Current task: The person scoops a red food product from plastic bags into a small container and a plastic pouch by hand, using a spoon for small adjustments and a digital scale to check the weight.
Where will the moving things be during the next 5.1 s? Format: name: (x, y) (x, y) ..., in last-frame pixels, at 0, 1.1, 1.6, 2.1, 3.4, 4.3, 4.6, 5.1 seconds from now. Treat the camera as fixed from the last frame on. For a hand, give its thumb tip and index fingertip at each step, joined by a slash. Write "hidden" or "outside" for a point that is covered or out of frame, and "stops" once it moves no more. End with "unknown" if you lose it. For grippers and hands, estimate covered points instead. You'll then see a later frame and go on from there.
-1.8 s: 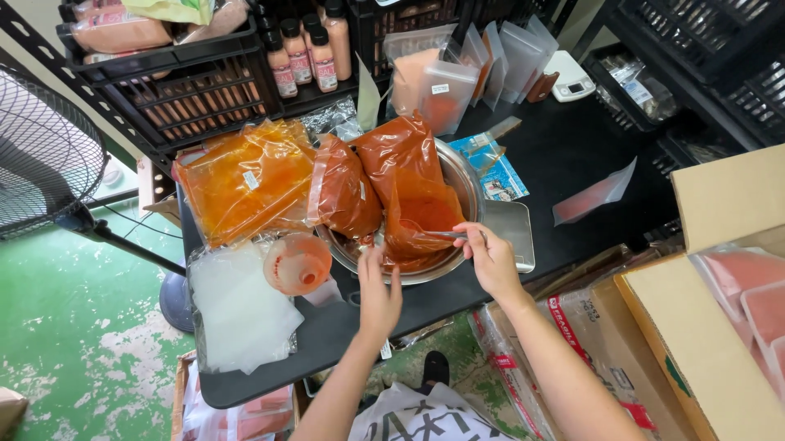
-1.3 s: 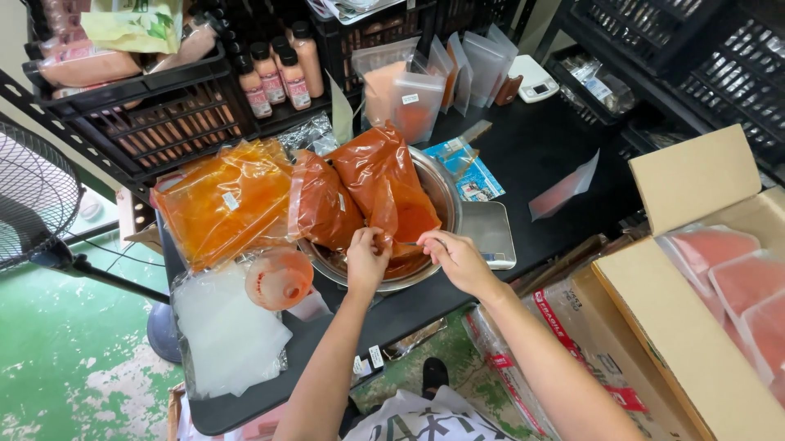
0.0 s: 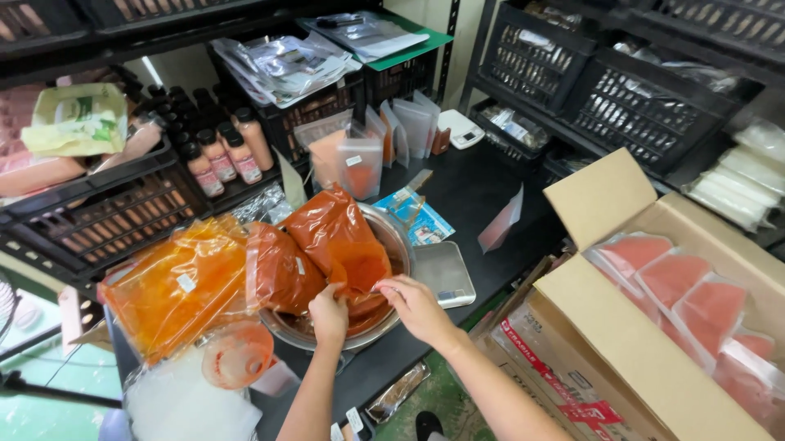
small metal spoon: (372, 293) hidden (358, 288) hidden hidden (370, 282) (362, 291) (364, 264)
open plastic bag of red powder: (359, 272) (359, 285) (354, 280) (357, 282) (352, 278) (350, 282) stops
left hand: (343, 296)/(344, 285) (347, 316)/(334, 288) (356, 300)/(337, 290) (347, 293)/(340, 280) (347, 288)/(341, 275) (306, 298)/(315, 299) (351, 317)/(337, 293) (353, 310)/(344, 298)
right hand: (384, 286)/(375, 284) (380, 269)/(374, 267) (374, 282)/(366, 290) (389, 266)/(383, 275) (363, 235)/(360, 255) (376, 276)/(375, 283) (369, 269)/(368, 288) (354, 253)/(354, 275)

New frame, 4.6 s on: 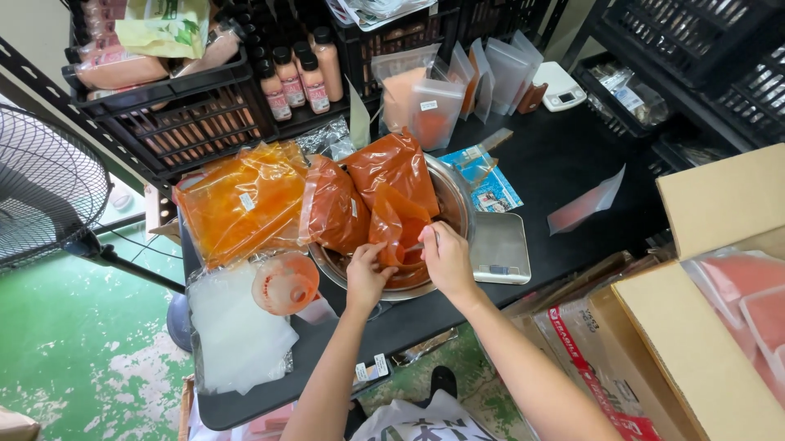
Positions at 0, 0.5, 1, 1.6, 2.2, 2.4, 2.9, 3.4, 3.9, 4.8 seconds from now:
small metal spoon: (415, 247) (422, 220) (414, 234) (408, 230) (399, 254) (404, 252) (394, 254) (411, 247) (417, 236) (407, 246)
left hand: (396, 269)/(386, 242) (399, 262)/(393, 248) (390, 257)/(395, 246) (374, 269)/(364, 241) (375, 252)/(373, 240) (377, 253)/(377, 245) (377, 253)/(381, 243) (400, 264)/(378, 227) (383, 260)/(387, 248) (363, 228)/(364, 227)
right hand: (426, 227)/(421, 245) (414, 207)/(409, 229) (426, 210)/(420, 228) (421, 233)/(413, 235) (416, 250)/(411, 262) (419, 244)/(413, 255) (410, 255)/(400, 259) (421, 234)/(415, 248) (431, 219)/(423, 236) (434, 238)/(425, 250)

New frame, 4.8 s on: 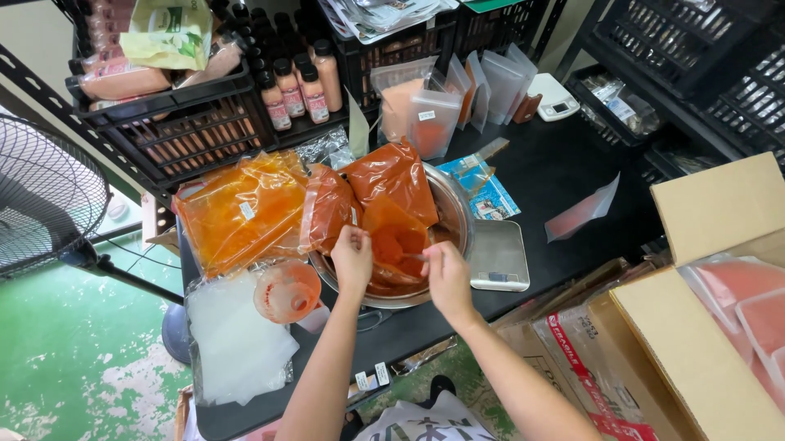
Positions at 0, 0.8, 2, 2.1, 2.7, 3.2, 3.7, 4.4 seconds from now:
small metal spoon: (407, 255) (413, 259) (400, 240) (399, 239) (402, 247) (404, 254) (415, 239) (407, 243)
left hand: (363, 237)/(364, 235) (384, 282)/(368, 256) (378, 272)/(376, 244) (379, 269)/(369, 239) (401, 287)/(369, 229) (398, 285)/(366, 229) (397, 286)/(368, 231) (397, 284)/(371, 236)
right hand: (434, 246)/(425, 258) (424, 246)/(421, 257) (416, 245)/(415, 245) (418, 229)/(418, 223) (436, 255)/(443, 256) (417, 253)/(424, 256) (429, 235)/(432, 237) (419, 246)/(425, 243)

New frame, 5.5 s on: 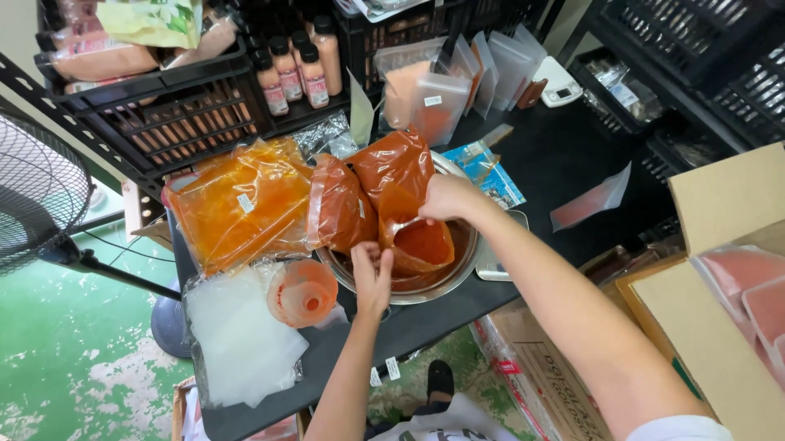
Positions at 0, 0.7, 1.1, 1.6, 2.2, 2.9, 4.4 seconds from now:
small metal spoon: (408, 223) (415, 220) (419, 219) (426, 229) (401, 243) (396, 246) (405, 237)
left hand: (388, 249)/(377, 246) (380, 251)/(386, 262) (378, 248)/(379, 262) (375, 271)/(368, 247) (412, 285)/(371, 236) (339, 229)/(366, 226) (347, 232)/(371, 226)
right hand: (416, 215)/(425, 224) (396, 244)/(396, 247) (434, 207)/(441, 199) (439, 224)/(445, 217) (409, 245)/(417, 248) (407, 246)/(415, 253) (420, 239)/(425, 245)

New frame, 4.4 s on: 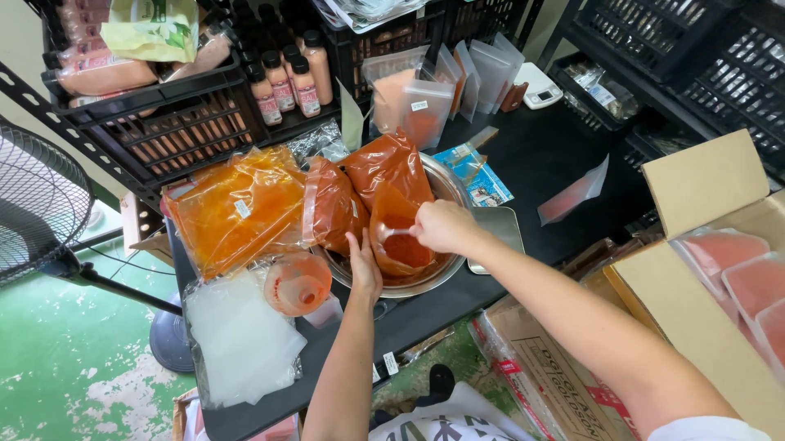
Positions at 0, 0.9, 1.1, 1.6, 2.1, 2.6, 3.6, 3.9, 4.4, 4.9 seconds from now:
small metal spoon: (399, 232) (415, 233) (414, 231) (413, 225) (410, 252) (408, 251) (405, 251) (421, 247) (446, 240) (424, 233)
left hand: (342, 228)/(365, 224) (353, 227)/(368, 222) (350, 227)/(367, 224) (349, 229)/(367, 223) (351, 224)/(368, 218) (354, 224)/(368, 224) stops
right hand: (413, 232)/(418, 239) (435, 242)/(444, 244) (423, 256)/(425, 259) (427, 228)/(431, 234) (424, 254)/(437, 258) (436, 252)/(444, 252) (414, 253)/(425, 254) (427, 222)/(432, 224) (456, 239)/(466, 245) (437, 231)/(453, 240)

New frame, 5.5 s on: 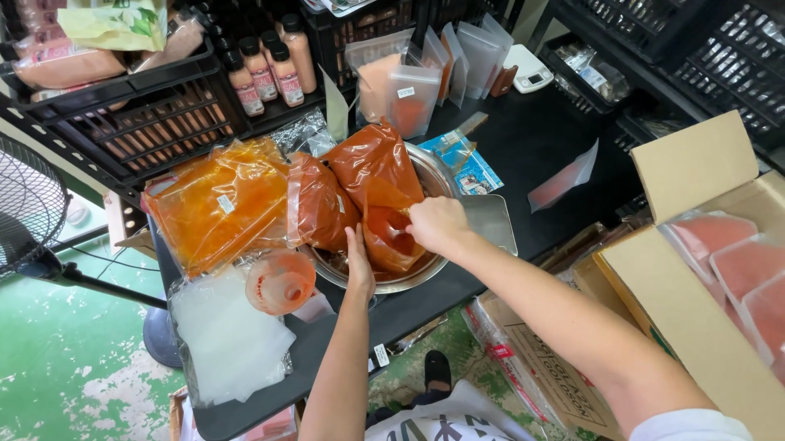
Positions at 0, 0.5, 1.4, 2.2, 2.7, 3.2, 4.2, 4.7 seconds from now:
left hand: (343, 225)/(359, 220) (343, 228)/(352, 216) (348, 222)/(357, 205) (334, 221)/(358, 204) (330, 219)/(349, 205) (338, 213)/(360, 203) (340, 208)/(358, 203) (337, 222)/(357, 210)
right hand: (409, 230)/(421, 227) (398, 244)/(406, 252) (397, 247)/(406, 243) (416, 235)/(419, 242) (399, 239)/(409, 244) (415, 230)/(418, 237) (399, 243)/(403, 251) (420, 242)/(424, 253)

